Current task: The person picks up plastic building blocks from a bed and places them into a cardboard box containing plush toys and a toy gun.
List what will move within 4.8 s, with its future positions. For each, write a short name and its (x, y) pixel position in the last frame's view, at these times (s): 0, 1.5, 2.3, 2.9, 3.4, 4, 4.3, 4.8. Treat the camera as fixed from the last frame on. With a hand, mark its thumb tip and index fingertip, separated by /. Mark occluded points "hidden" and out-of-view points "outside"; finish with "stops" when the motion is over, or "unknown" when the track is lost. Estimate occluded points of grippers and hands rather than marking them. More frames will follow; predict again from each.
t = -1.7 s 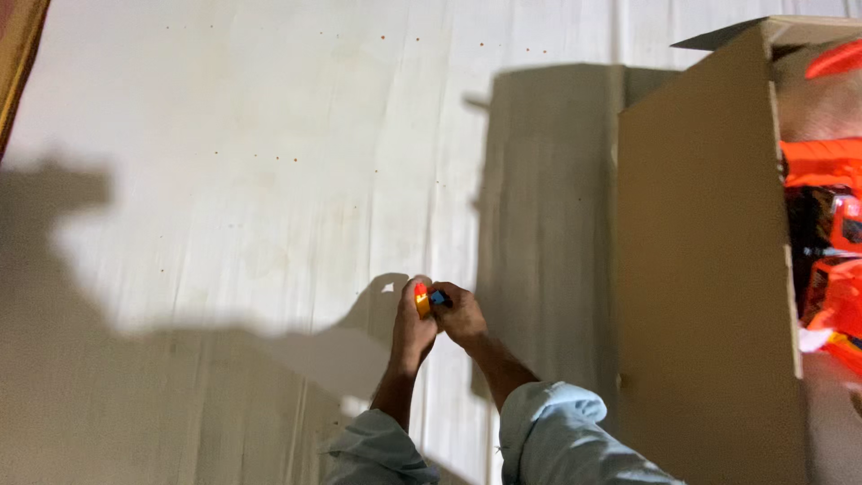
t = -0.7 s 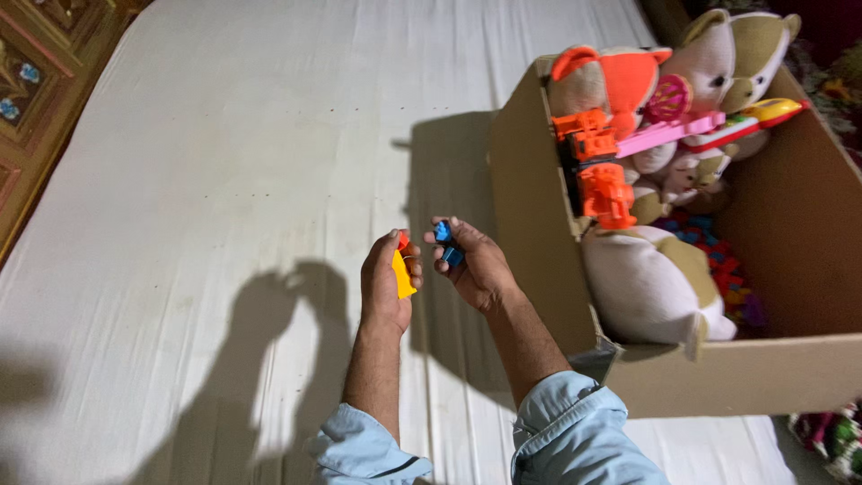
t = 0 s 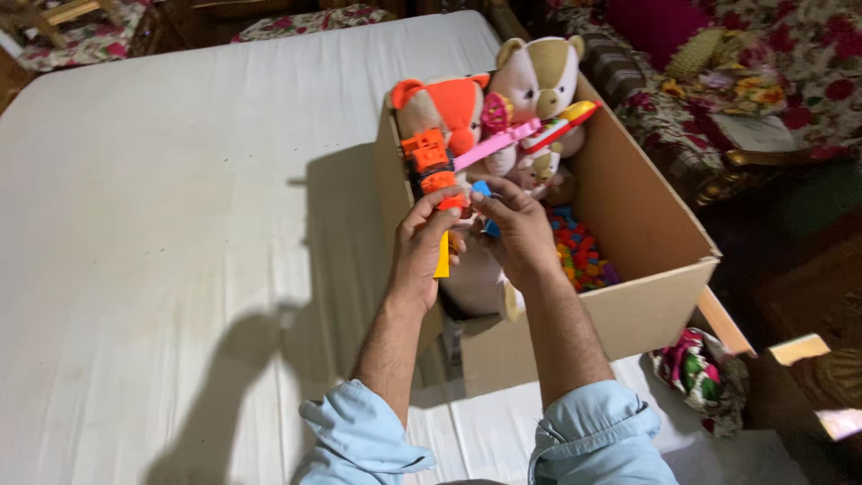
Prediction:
yellow building block stack: (442, 256) (533, 231) (544, 213) (540, 214) (542, 213) (552, 216) (555, 215) hidden
small red building block: (451, 203) (563, 211) hidden hidden hidden hidden hidden hidden
left hand: (453, 211)/(457, 193) (567, 202)/(554, 213) (536, 199)/(534, 202) (545, 209)/(540, 206) (550, 204)/(546, 206) (550, 204)/(549, 212) (552, 204)/(556, 213) (549, 210)/(546, 209)
right hand: (480, 197)/(477, 183) (577, 218)/(578, 195) (549, 222)/(553, 204) (565, 219)/(584, 182) (566, 215)/(578, 186) (568, 216)/(567, 197) (559, 222)/(561, 203) (570, 214)/(581, 191)

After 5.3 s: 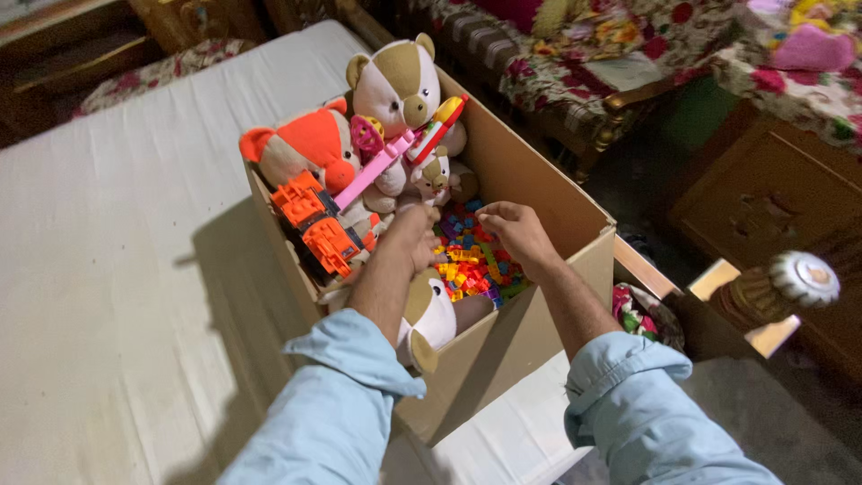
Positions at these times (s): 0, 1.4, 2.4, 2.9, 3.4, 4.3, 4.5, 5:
pile of multicolored building blocks: (470, 261) (484, 265) (490, 288) (502, 242) (473, 242) (469, 277) (468, 271) (465, 270)
left hand: (436, 217)/(432, 215) (440, 241)/(404, 250) (463, 282)/(460, 276) (469, 251)/(458, 239) (490, 312)/(481, 310) stops
right hand: (483, 216)/(477, 214) (451, 240)/(449, 220) (478, 275)/(467, 267) (503, 226)/(470, 210) (532, 289)/(513, 299) (489, 249)/(478, 241) (490, 263)/(473, 258) (498, 270)/(493, 266)

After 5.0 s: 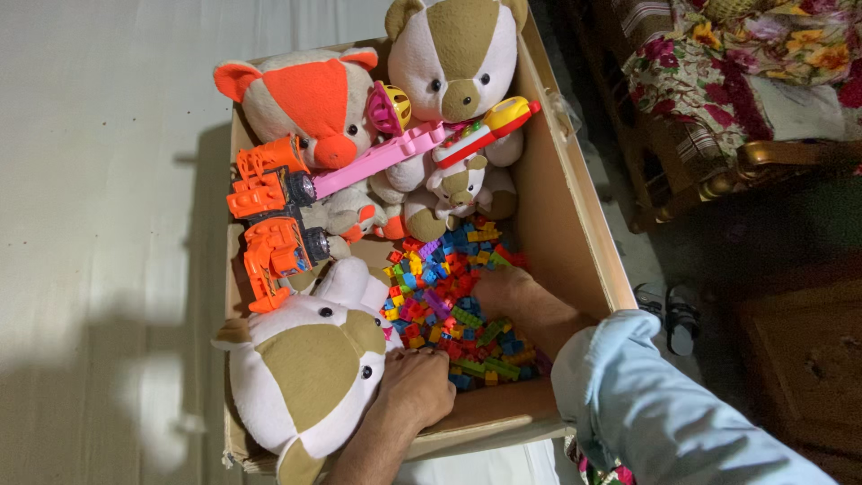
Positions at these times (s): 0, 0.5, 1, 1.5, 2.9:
left hand: (445, 385)/(436, 372) (452, 370)/(445, 347) (462, 376)/(450, 349) (443, 382)/(441, 346) (341, 387)/(268, 305)
right hand: (491, 316)/(489, 306) (517, 368)/(498, 344) (517, 383)/(518, 349) (463, 405)/(468, 366) (418, 386)/(438, 318)

